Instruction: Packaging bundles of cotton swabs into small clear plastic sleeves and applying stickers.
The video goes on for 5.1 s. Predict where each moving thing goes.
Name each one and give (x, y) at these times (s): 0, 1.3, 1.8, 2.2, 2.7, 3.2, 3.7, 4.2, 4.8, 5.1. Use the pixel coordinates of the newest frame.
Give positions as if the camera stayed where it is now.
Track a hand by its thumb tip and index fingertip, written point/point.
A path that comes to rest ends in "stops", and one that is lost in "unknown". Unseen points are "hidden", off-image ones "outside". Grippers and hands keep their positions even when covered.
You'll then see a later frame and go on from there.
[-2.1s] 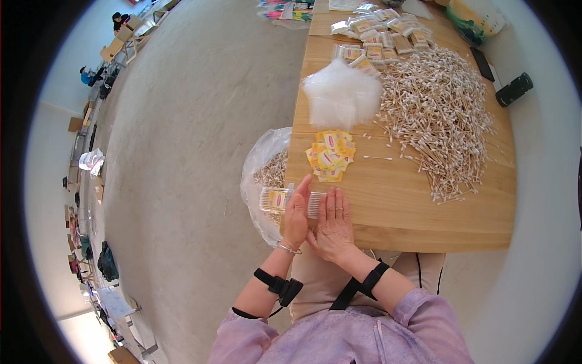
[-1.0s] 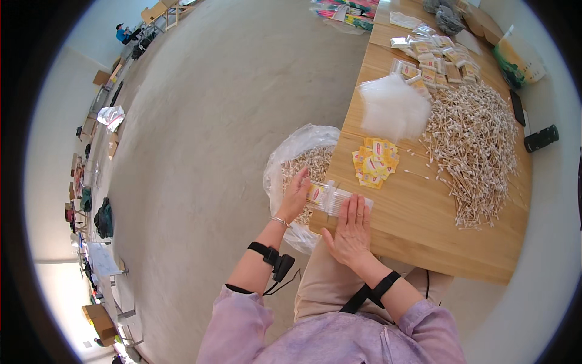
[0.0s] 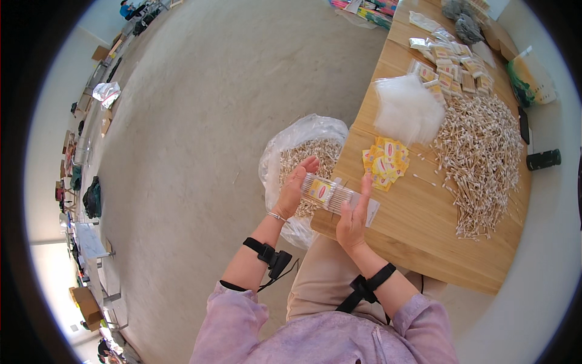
bundle of aligned cotton swabs: (341, 198) (343, 198) (342, 199) (341, 197) (340, 195) (338, 197) (326, 192) (319, 190) hidden hidden
left hand: (303, 166)/(315, 159) (312, 173)/(317, 163) stops
right hand: (344, 204)/(366, 178) (339, 219)/(341, 215) (348, 215)/(350, 208) (344, 214)/(345, 206) (339, 212)/(341, 204) (355, 201)/(364, 190) (343, 192)/(350, 171) (354, 188)/(355, 168) (325, 198)/(337, 171) (320, 210)/(332, 179)

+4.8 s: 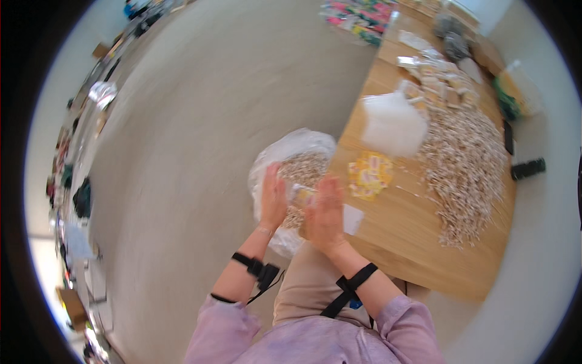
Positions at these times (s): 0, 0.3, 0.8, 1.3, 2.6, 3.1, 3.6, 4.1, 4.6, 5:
left hand: (283, 182)/(281, 167) (306, 209)/(299, 185) (384, 238)/(395, 220) (344, 211)/(349, 192) (273, 193)/(276, 198) (282, 200)/(282, 204) (294, 197)/(295, 201) (303, 193)/(300, 196) (295, 198)/(288, 187) (306, 202)/(303, 189)
right hand: (308, 209)/(319, 183) (304, 220)/(315, 190) (432, 219)/(449, 211) (432, 210)/(446, 196) (299, 233)/(312, 198) unknown

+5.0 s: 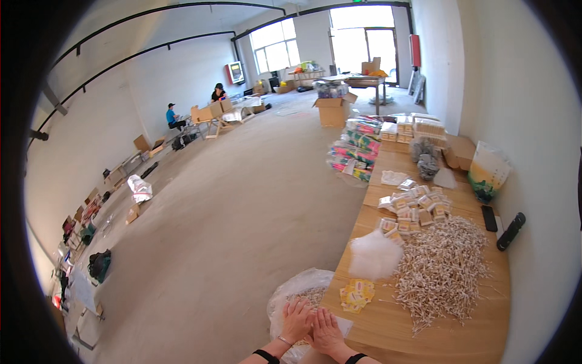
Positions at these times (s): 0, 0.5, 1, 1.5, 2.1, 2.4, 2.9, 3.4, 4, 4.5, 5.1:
left hand: (313, 318)/(312, 309) (333, 326)/(329, 313) (331, 326)/(328, 313) (330, 326)/(328, 313) (330, 324)/(328, 314) (330, 326)/(328, 314) (329, 326)/(327, 315) (327, 322)/(326, 311) (390, 355)/(404, 341) (406, 344)/(413, 333) (392, 313)/(398, 302)
right hand: (305, 337)/(315, 314) (309, 333)/(314, 312) (310, 332)/(314, 312) (310, 331)/(312, 311) (310, 331)/(311, 312) (312, 332)/(312, 313) (311, 333)/(310, 315) (305, 331)/(307, 312) (475, 299)/(486, 295) (477, 289)/(480, 286) (416, 295)/(417, 282)

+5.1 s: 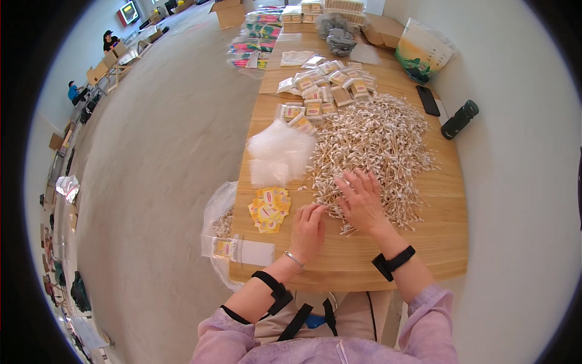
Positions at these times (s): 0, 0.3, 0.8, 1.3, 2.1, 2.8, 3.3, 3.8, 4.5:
small bunch of loose cotton swabs: hidden hidden (322, 210) (326, 226) (326, 223) (321, 234) (327, 233) (323, 232) (329, 231)
left hand: (321, 222)/(325, 208) (304, 195)/(304, 183) (308, 210)/(309, 206) (314, 225)/(313, 220) (312, 224)/(311, 222) (311, 239)/(312, 235) (316, 241)/(317, 237) (311, 221)/(316, 208) (318, 228)/(316, 221)
right hand: (346, 196)/(344, 180) (359, 200)/(363, 185) (354, 217)/(357, 201) (343, 224)/(344, 221) (351, 227)/(352, 225) (352, 224)/(351, 222) (323, 193)/(327, 189) (334, 224)/(332, 219) (350, 211)/(351, 208)

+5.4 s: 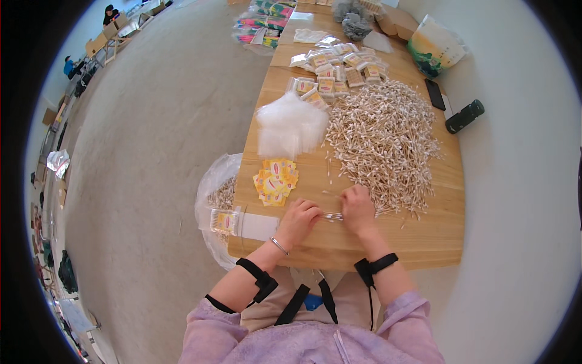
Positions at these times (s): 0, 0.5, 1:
left hand: (318, 219)/(321, 211) (316, 221)/(312, 194) (316, 207)/(307, 183)
right hand: (348, 196)/(350, 197) (332, 172)/(334, 172) (345, 203)/(345, 194)

